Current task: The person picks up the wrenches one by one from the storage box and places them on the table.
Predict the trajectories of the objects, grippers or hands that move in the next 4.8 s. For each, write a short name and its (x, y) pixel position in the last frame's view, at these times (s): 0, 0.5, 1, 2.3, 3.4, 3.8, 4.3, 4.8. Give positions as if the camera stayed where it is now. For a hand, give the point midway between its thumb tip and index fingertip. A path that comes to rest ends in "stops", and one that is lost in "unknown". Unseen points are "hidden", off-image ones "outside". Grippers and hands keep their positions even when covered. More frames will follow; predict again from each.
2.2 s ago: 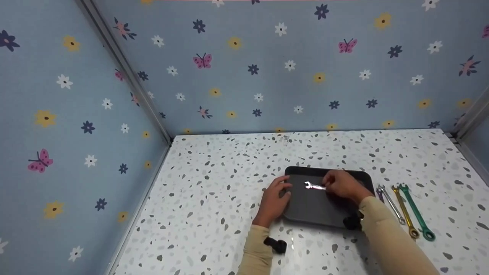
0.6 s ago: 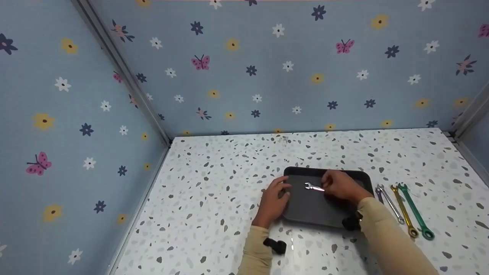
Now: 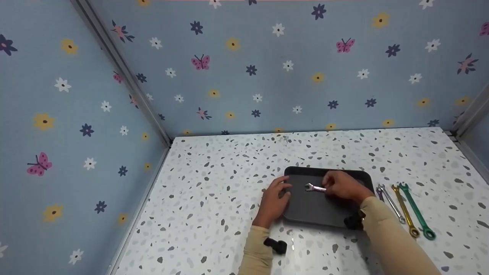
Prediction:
large silver open-ended wrench: (330, 190) (330, 190) (330, 190) (330, 187) (331, 186) (334, 186) (335, 186) (341, 184)
right hand: (321, 185) (318, 186) (319, 187) (320, 181) (322, 180) (323, 179) (324, 176) (330, 173)

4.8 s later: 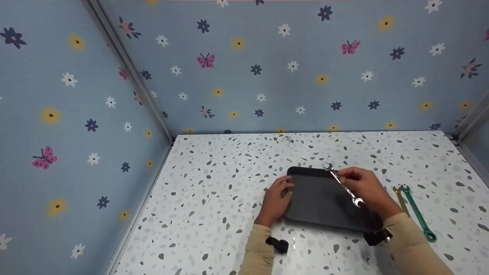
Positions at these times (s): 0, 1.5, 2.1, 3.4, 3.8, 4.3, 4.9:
large silver open-ended wrench: (343, 185) (370, 191) (382, 194) (414, 205) (420, 207) (424, 208) (431, 210)
right hand: (333, 173) (359, 178) (372, 180) (402, 190) (408, 191) (414, 193) (423, 198)

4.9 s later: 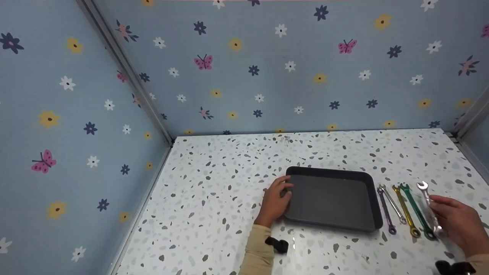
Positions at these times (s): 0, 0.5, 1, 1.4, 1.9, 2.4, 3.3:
right hand: (422, 196) (429, 198) (427, 198) (428, 198) (429, 198) (436, 197) (413, 193)

